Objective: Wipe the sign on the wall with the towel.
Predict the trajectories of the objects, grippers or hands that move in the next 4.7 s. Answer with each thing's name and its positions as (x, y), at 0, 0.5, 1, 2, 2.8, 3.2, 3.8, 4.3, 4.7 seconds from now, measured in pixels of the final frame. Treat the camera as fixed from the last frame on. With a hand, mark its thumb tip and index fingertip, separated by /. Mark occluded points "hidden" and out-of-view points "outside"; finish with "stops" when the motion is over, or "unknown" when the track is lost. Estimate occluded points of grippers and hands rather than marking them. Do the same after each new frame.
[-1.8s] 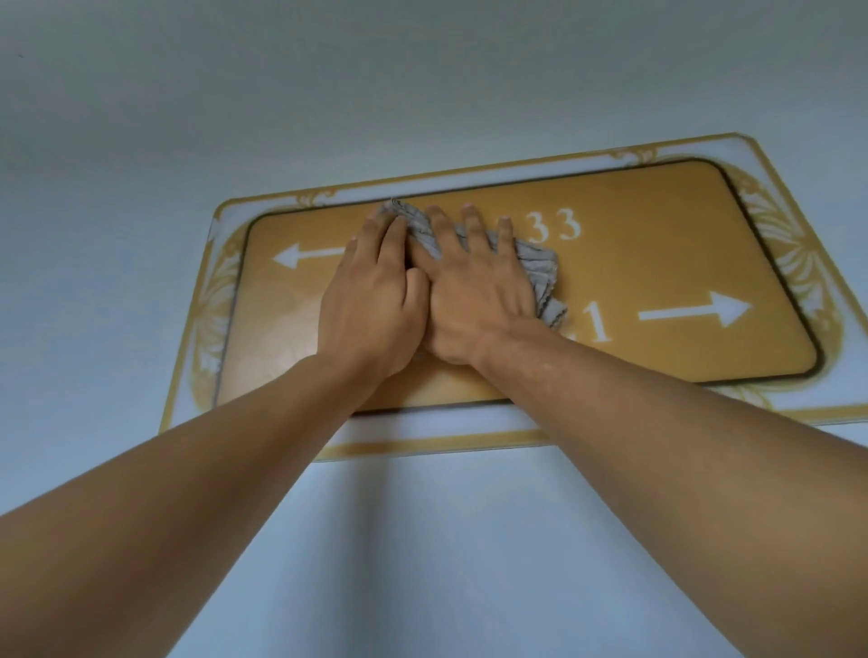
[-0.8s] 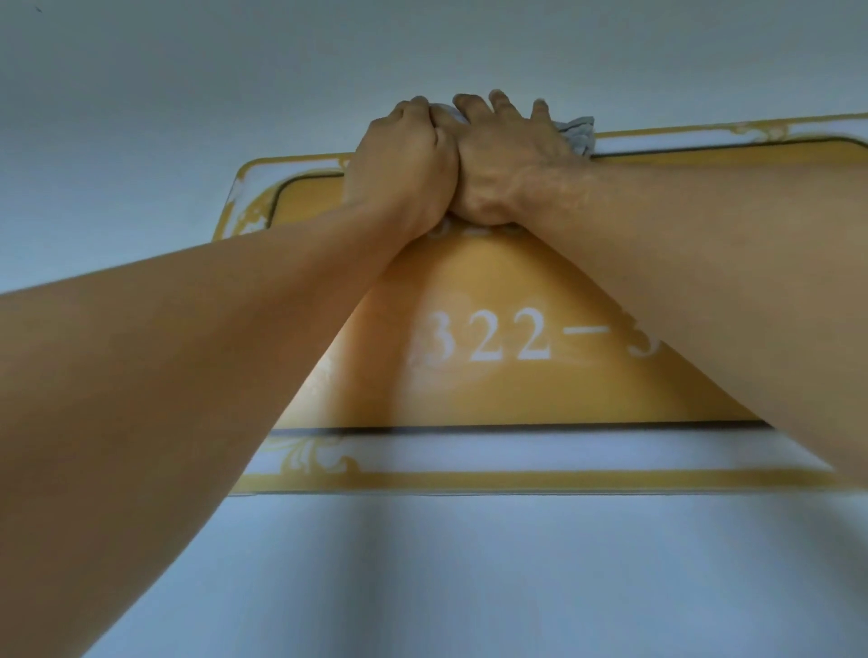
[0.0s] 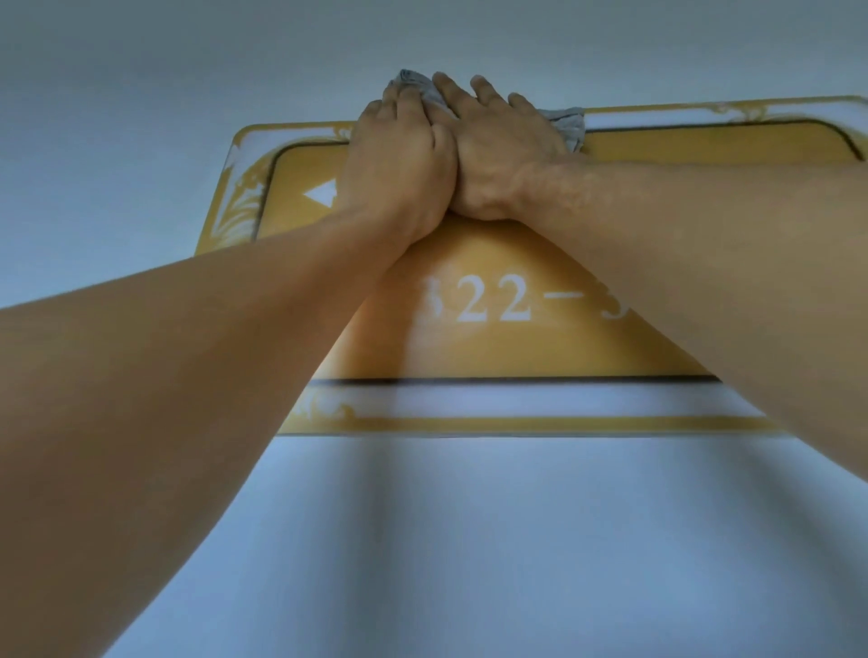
gray textured towel: (486, 133) (485, 196) (490, 252) (515, 333) (443, 210) (405, 146) (390, 109) (374, 152) (385, 232)
left hand: (423, 118)/(409, 90) (419, 203)/(394, 138) (418, 272)/(393, 192) (349, 358)/(347, 266) (173, 234)/(177, 203) (139, 236)/(176, 193) (141, 234)/(179, 198) (138, 246)/(179, 206) (139, 267)/(167, 219)
right hand: (424, 170)/(417, 82) (417, 224)/(401, 142) (418, 286)/(399, 187) (426, 353)/(413, 274) (367, 210)/(370, 149) (344, 135)/(358, 86) (326, 101)/(347, 63) (310, 146)/(327, 98) (311, 238)/(326, 178)

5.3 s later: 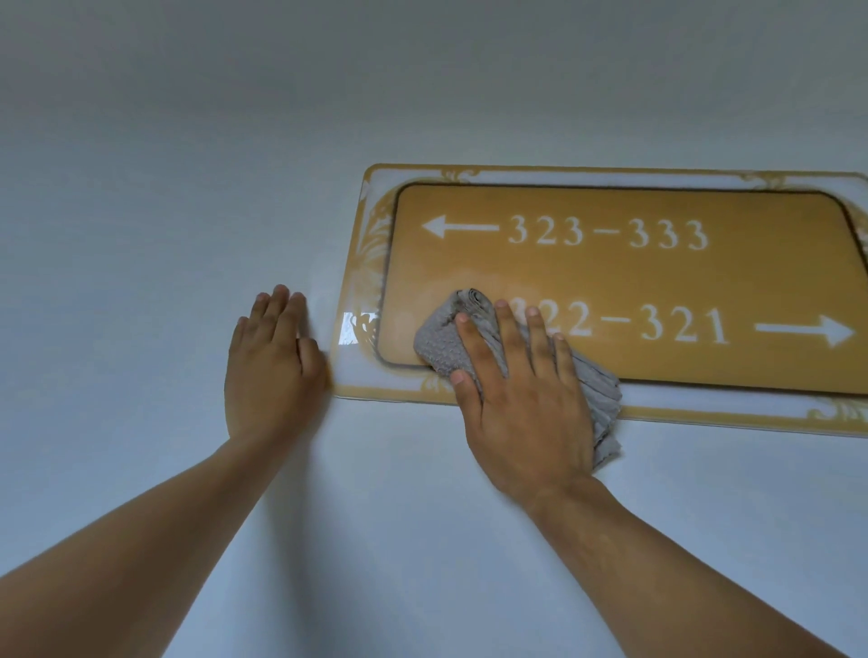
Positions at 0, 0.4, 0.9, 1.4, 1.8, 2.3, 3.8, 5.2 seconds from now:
gray textured towel: (515, 369) (511, 365) (465, 257) (452, 190) (447, 158) (439, 190) (429, 351) (400, 174)
left hand: (298, 338)/(293, 296) (305, 339)/(298, 302) (297, 274)/(294, 282) (329, 219)/(346, 215) (325, 225)/(346, 214) (330, 233)/(346, 221) (304, 335)/(308, 297) (325, 223)/(321, 218)
right hand: (463, 369)/(472, 316) (460, 367)/(466, 311) (416, 253)/(430, 207) (406, 182)/(422, 143) (406, 152)/(423, 118) (396, 187)/(415, 149) (375, 356)/(391, 298) (349, 170)/(372, 132)

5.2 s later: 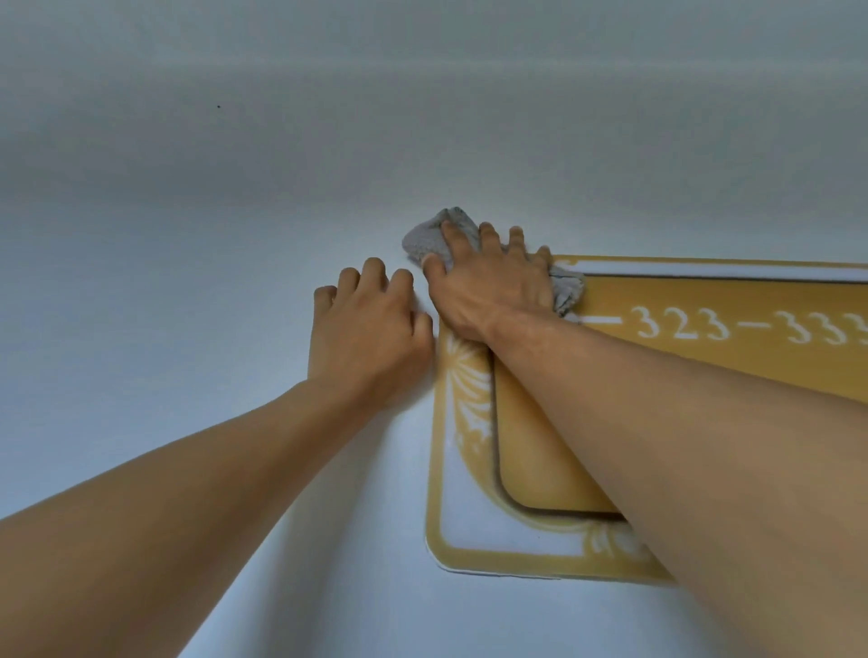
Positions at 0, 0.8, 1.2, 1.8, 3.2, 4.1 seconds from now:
gray textured towel: (488, 262) (478, 250) (477, 266) (480, 323) (495, 494) (459, 244)
left hand: (410, 311)/(398, 307) (389, 303)/(386, 306) (389, 327)/(385, 312) (379, 385)/(378, 327) (336, 621)/(323, 501) (413, 312)/(402, 256)
right hand: (435, 254)/(454, 219) (431, 243)/(449, 215) (433, 260)/(440, 227) (424, 319)/(429, 273) (413, 510)/(411, 412) (403, 233)/(421, 202)

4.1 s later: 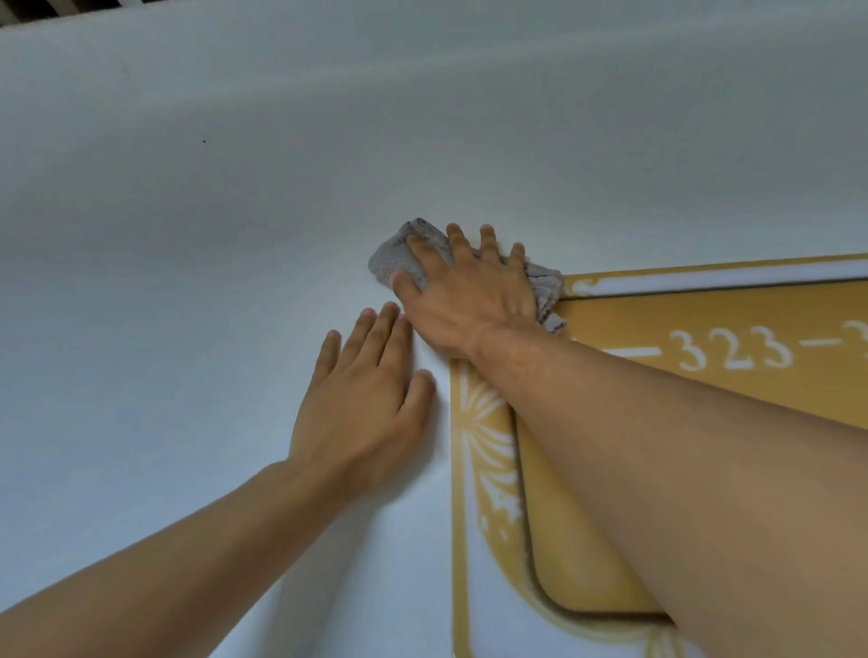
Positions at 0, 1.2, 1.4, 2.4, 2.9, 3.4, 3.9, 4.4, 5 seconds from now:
gray textured towel: (464, 271) (525, 366) (546, 415) (639, 599) outside outside outside hidden hidden
left hand: (418, 365)/(401, 298) (398, 422)/(379, 356) (393, 451)/(368, 381) (394, 593)/(348, 493) outside outside outside outside unknown
right hand: (401, 269)/(418, 229) (465, 372)/(469, 310) (478, 427)/(480, 351) (550, 640)/(541, 502) outside/(536, 604) outside outside outside unknown

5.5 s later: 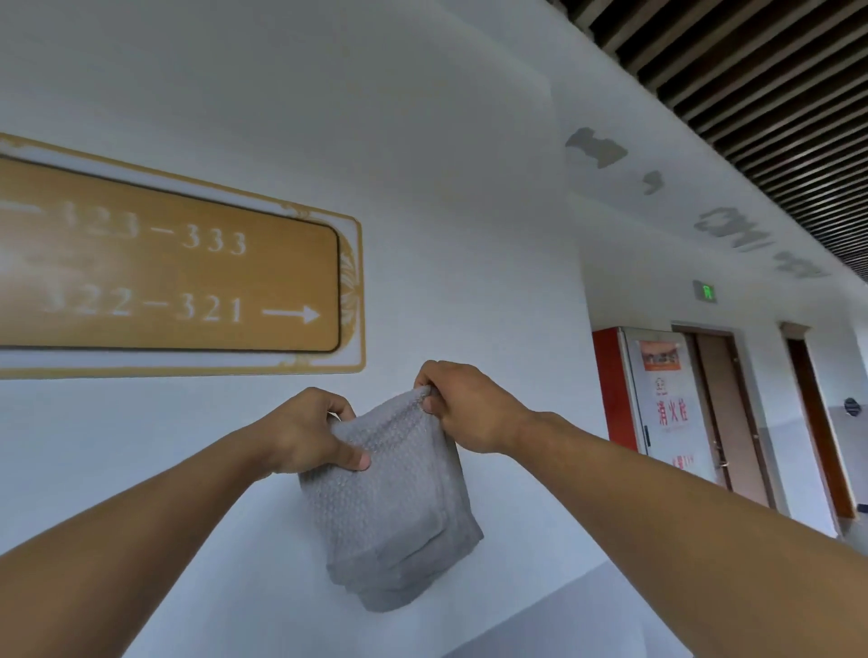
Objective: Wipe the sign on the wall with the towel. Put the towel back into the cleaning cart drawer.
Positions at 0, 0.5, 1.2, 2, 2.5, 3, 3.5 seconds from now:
gray textured towel: (391, 502) (615, 502) outside outside outside outside outside
left hand: (372, 467)/(350, 445) (600, 453)/(570, 445) outside/(849, 555) outside outside outside outside
right hand: (439, 396)/(424, 399) (658, 419)/(648, 416) outside outside outside outside outside

